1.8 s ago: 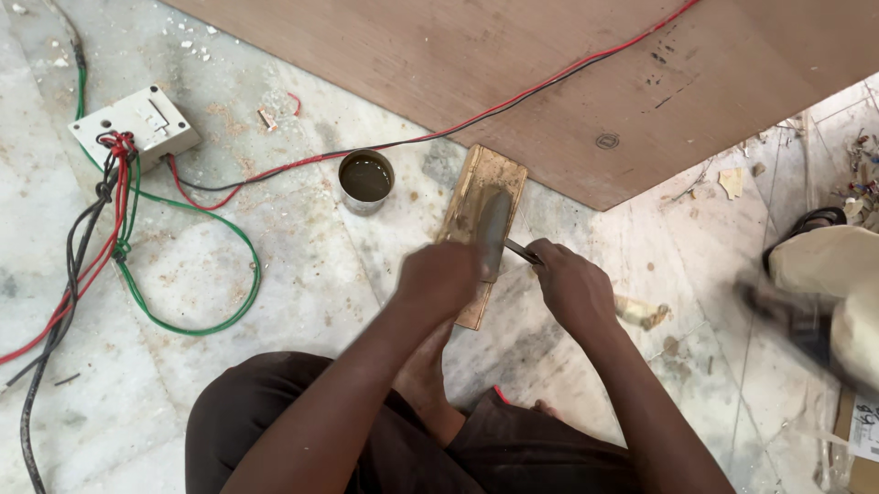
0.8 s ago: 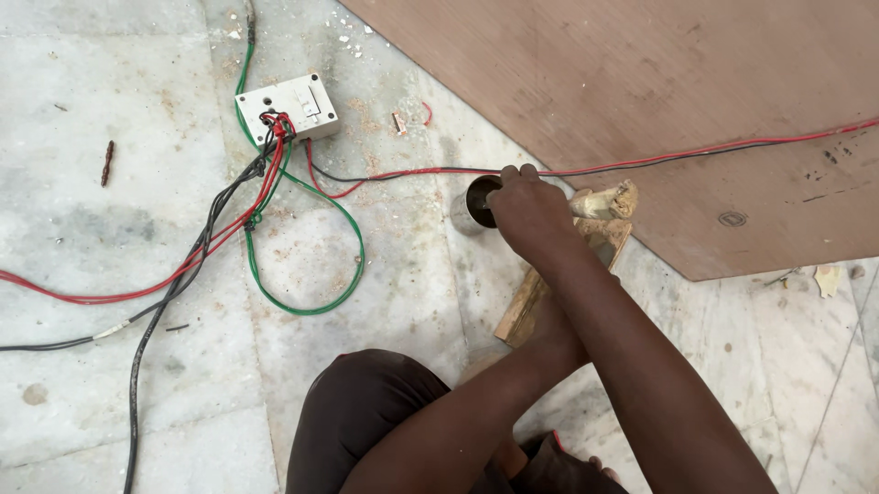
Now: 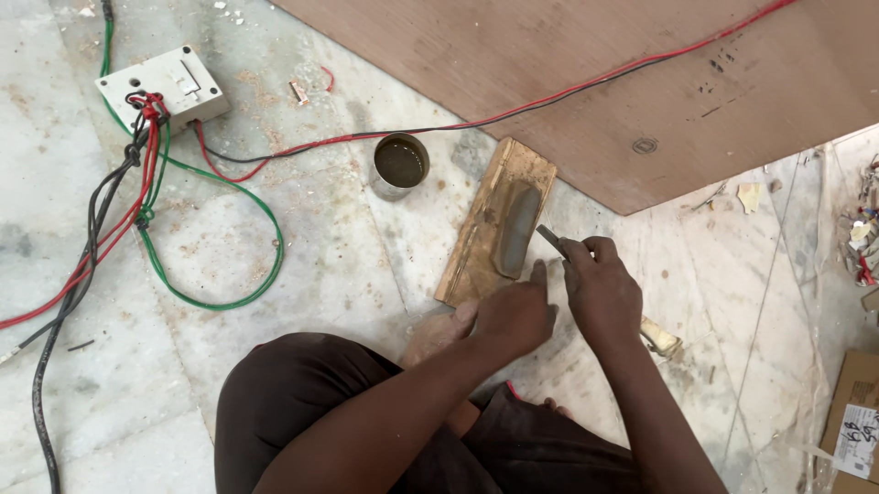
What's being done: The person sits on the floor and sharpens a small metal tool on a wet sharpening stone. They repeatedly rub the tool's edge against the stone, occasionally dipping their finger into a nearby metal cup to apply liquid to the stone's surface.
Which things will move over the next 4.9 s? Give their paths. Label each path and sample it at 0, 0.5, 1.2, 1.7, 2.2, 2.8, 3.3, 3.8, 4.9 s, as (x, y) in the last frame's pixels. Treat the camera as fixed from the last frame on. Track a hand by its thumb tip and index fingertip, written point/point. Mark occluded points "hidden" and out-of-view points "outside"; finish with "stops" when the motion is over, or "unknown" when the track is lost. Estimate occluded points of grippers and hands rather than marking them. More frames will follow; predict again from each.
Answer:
metal chisel with a worn pale wooden handle: (606, 291) (597, 288) (587, 285) (597, 268) (598, 264) (592, 278) (590, 257) (591, 286) (594, 274)
left hand: (552, 312)/(534, 264) (548, 295)/(540, 250) (543, 301)/(546, 261) (531, 305)/(536, 255) (524, 295)/(526, 243) (500, 302)/(527, 256) (501, 275)/(516, 244) (490, 311)/(527, 257) (499, 303)/(516, 246)
right hand: (566, 264)/(564, 244) (561, 263)/(559, 239) (552, 264)/(550, 243) (549, 257)/(543, 254) (551, 257)/(549, 258) (544, 265)/(542, 259) (545, 253)/(546, 249) (542, 272)/(541, 264) (543, 264)/(542, 258)

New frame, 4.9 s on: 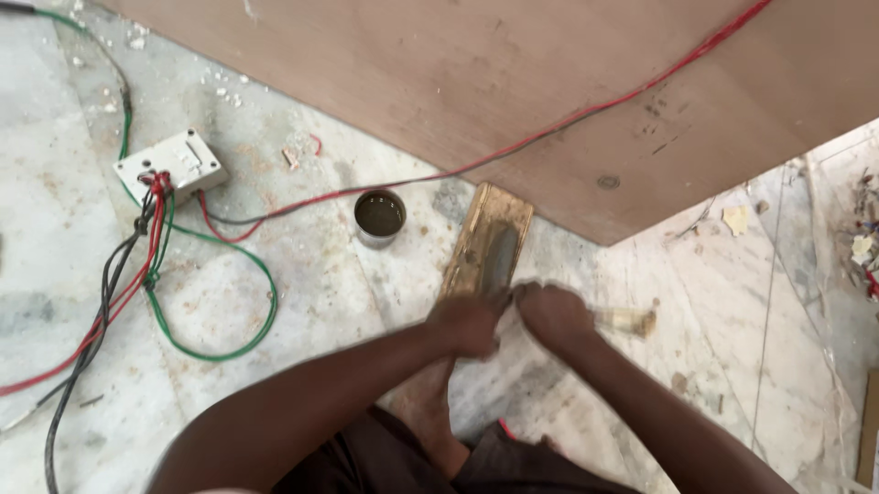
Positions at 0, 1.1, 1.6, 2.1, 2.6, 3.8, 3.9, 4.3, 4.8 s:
metal chisel with a worn pale wooden handle: (575, 310) (576, 300) (578, 332) (575, 299) (575, 318) (580, 292) (578, 304) (580, 328) (577, 293)
left hand: (487, 344)/(502, 289) (499, 326)/(508, 290) (490, 352)/(514, 303) (501, 313)/(506, 283) (496, 344)/(506, 297) (513, 307)/(515, 272) (510, 333)/(509, 295) (508, 355)/(515, 304) (516, 312)/(513, 275)

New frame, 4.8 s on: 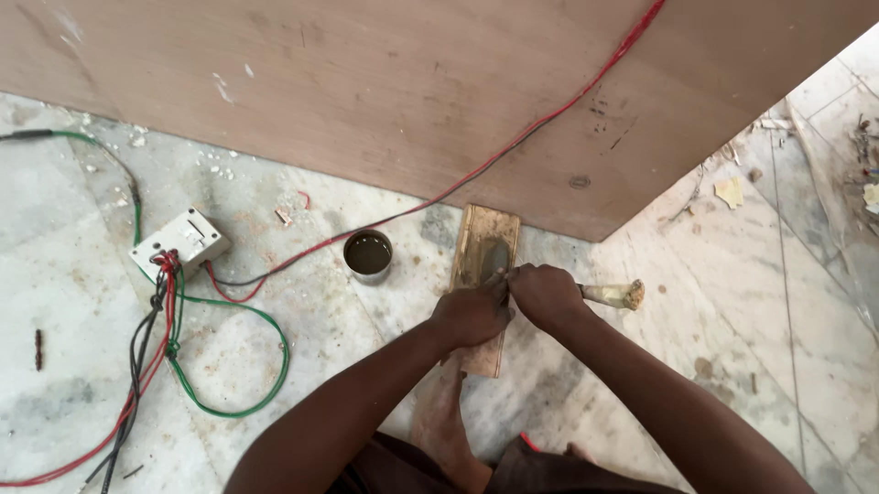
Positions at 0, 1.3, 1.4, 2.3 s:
metal chisel with a worn pale wooden handle: (569, 287) (570, 307) (569, 292) (565, 308)
left hand: (507, 314)/(502, 278) (508, 349)/(503, 294) (511, 330)/(500, 285) (506, 347)/(500, 296)

